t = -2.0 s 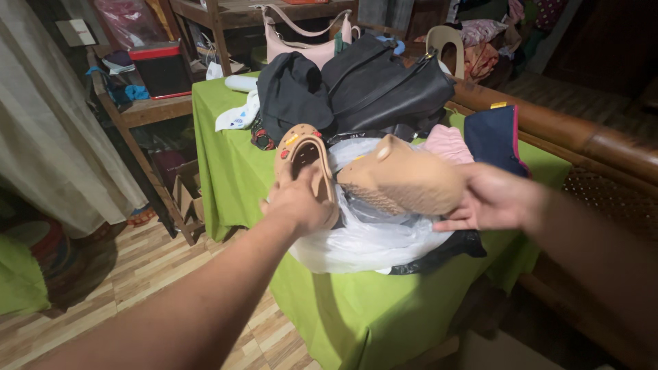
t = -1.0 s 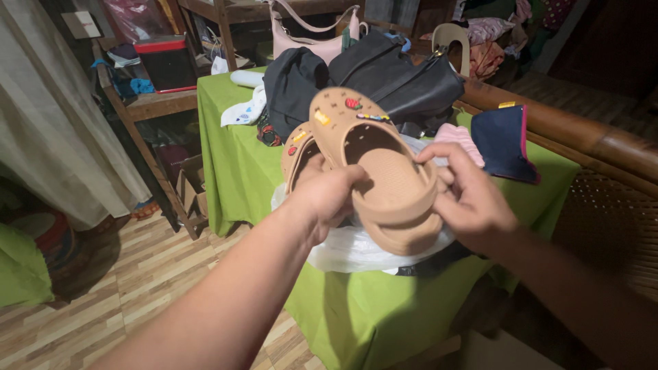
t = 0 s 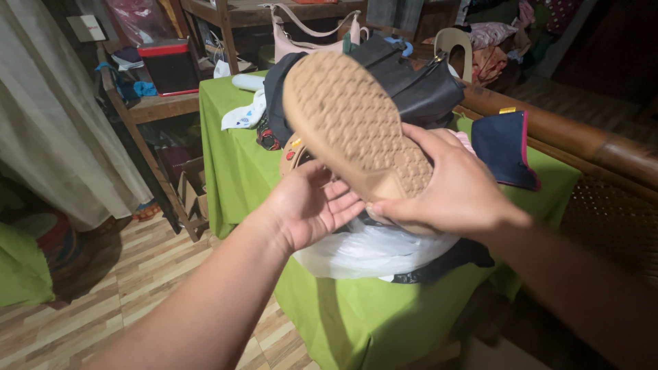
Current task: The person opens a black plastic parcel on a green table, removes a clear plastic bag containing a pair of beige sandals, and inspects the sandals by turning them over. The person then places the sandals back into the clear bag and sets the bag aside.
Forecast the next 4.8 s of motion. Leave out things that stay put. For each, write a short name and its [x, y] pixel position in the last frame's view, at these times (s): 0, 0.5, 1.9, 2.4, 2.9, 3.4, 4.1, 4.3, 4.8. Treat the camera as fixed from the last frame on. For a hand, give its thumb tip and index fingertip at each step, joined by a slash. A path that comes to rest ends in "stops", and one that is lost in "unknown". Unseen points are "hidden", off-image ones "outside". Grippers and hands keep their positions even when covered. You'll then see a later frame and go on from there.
beige clog sandal with charms: [360, 134] [349, 139] [396, 156] [353, 154] [360, 156] [374, 138] [366, 118] [355, 131] [372, 161]
left hand: [328, 161]/[353, 167] [326, 152]/[356, 166] [338, 169]/[347, 173] [320, 150]/[294, 134] [322, 147]/[294, 107] [393, 135]/[328, 45] [371, 201]/[339, 88] [349, 180]/[310, 108] [342, 172]/[329, 126]
right hand: [381, 212]/[404, 124] [380, 219]/[401, 123] [419, 139]/[373, 162] [413, 146]/[394, 160] [400, 200]/[391, 150] [419, 191]/[413, 141] [394, 203]/[396, 158] [391, 167]/[399, 163] [400, 100]/[402, 125]

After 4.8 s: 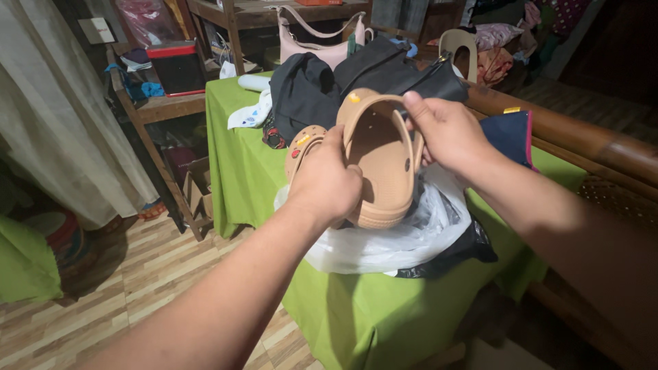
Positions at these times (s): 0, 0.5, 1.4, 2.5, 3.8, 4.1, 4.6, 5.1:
beige clog sandal with charms: [378, 159] [407, 154] [436, 142] [426, 140] [442, 141] [422, 180] [404, 210] [408, 231]
beige clog sandal with charms: [305, 154] [305, 154] [316, 168] [290, 124] [303, 135] [298, 154] [289, 150] [317, 157]
left hand: [349, 170]/[336, 125] [376, 158]/[359, 132] [346, 205]/[323, 189] [233, 138]/[267, 121] [327, 156]/[314, 145] [314, 167]/[301, 159] [304, 171]/[289, 156] [351, 198]/[334, 177]
right hand: [407, 99]/[409, 124] [425, 155]/[429, 123] [447, 151]/[441, 130] [441, 121]/[401, 114] [460, 143]/[438, 133] [443, 178]/[437, 155] [417, 197]/[420, 172] [341, 145]/[354, 171]

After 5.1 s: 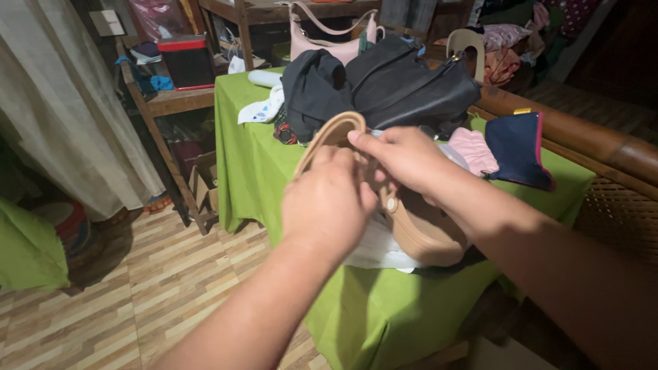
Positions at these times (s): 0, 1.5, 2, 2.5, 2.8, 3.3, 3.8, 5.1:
beige clog sandal with charms: [422, 224] [402, 207] [398, 219] [430, 216] [416, 210] [420, 197] [431, 213] [434, 226]
beige clog sandal with charms: [334, 149] hidden hidden hidden [376, 207] [387, 215] [372, 235] [372, 243]
clear plastic bag: [378, 236] [360, 218] [370, 197] [416, 175] [376, 161] [403, 189] [390, 190] [381, 208]
left hand: [365, 191]/[348, 171] [323, 168]/[310, 171] [304, 163]/[306, 167] [396, 155]/[401, 157] [269, 102]/[286, 107] [358, 248]/[364, 183] [385, 190]/[385, 177] [407, 216]/[385, 136]
right hand: [355, 139]/[366, 165] [406, 185]/[410, 155] [408, 196]/[407, 168] [374, 159]/[378, 132] [377, 190]/[371, 162] [476, 221]/[461, 213] [445, 157]/[433, 119] [394, 181]/[386, 182]

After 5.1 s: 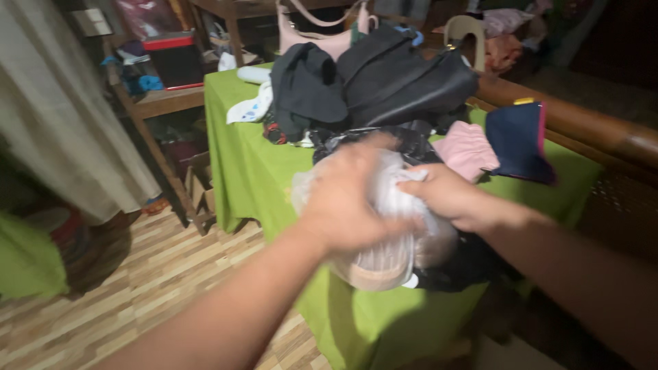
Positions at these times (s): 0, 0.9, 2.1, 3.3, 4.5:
beige clog sandal with charms: [436, 234] [415, 202] [404, 225] stops
beige clog sandal with charms: [370, 252] [348, 228] [317, 184] stops
clear plastic bag: [378, 216] [378, 201] [354, 204] [352, 206] [349, 204]
black plastic parcel: [442, 242] [442, 242] [430, 231] [437, 237] [437, 237]
left hand: [405, 227]/[382, 140] [362, 170]/[350, 149] [388, 224]/[393, 185] [412, 208]/[401, 205] [407, 189]/[394, 198]
right hand: [394, 185]/[386, 185] [447, 189]/[438, 183] [432, 230]/[430, 211] [431, 198]/[430, 193] [426, 190]/[422, 184]

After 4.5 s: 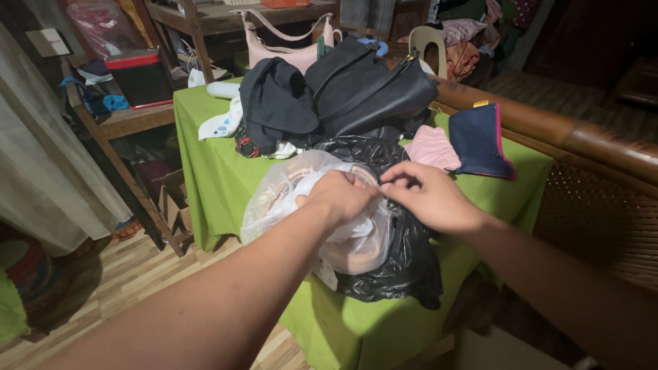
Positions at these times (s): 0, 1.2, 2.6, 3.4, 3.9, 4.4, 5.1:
beige clog sandal with charms: [362, 228] [362, 228] [353, 236] [363, 242] [369, 237] [363, 234] [372, 202]
beige clog sandal with charms: [285, 193] [285, 193] [294, 241] [297, 252] [303, 229] [298, 238] [316, 171]
clear plastic bag: [319, 212] [325, 216] [318, 224] [322, 228] [328, 228] [324, 225] [341, 182]
black plastic parcel: [401, 231] [401, 231] [401, 231] [401, 231] [401, 231] [401, 231] [382, 235]
left hand: [373, 193]/[362, 203] [366, 184]/[363, 190] [341, 201]/[333, 176] [330, 205]/[333, 201] [341, 247]/[336, 199] [328, 202]/[331, 213] [343, 226]/[331, 209]
right hand: [390, 192]/[386, 186] [397, 194]/[392, 191] [352, 218]/[350, 199] [333, 217]/[332, 206] [348, 198]/[344, 206] [333, 241]/[330, 203] [360, 149]/[342, 160]

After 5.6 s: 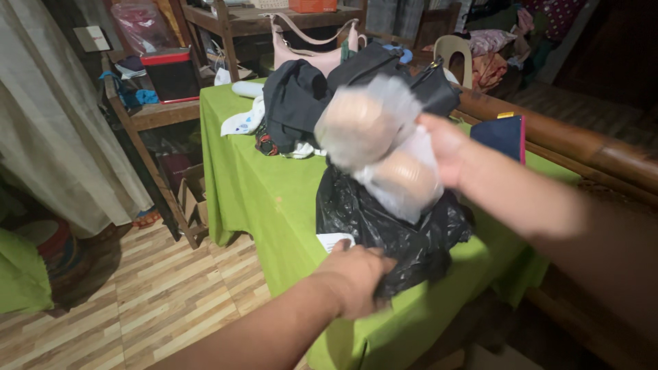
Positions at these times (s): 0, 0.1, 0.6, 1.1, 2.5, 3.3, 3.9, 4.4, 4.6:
beige clog sandal with charms: [403, 175] [408, 154] [413, 103] [418, 45] hidden hidden hidden hidden hidden
beige clog sandal with charms: [357, 123] [375, 83] [366, 88] [358, 94] hidden hidden hidden hidden hidden
clear plastic bag: [380, 149] [389, 126] [389, 82] [383, 84] [344, 142] stops
black plastic parcel: [396, 231] [396, 229] [379, 215] [338, 214] [375, 268] [370, 268] [345, 262] [338, 269] [342, 271]
left hand: [385, 311]/[390, 276] [371, 284]/[380, 266] [309, 224]/[304, 227] [306, 125]/[329, 127] [339, 237]/[336, 226] [362, 194]/[359, 193] [326, 148]/[337, 143] [330, 177]/[335, 145] [337, 189]/[330, 183]
right hand: [405, 113]/[376, 123] [421, 97]/[396, 104] [434, 55]/[399, 53] [403, 61]/[371, 70] [371, 180]/[362, 171] [378, 177]/[373, 179] [365, 169]/[363, 168] [361, 153]/[355, 157] [371, 153]/[361, 158]

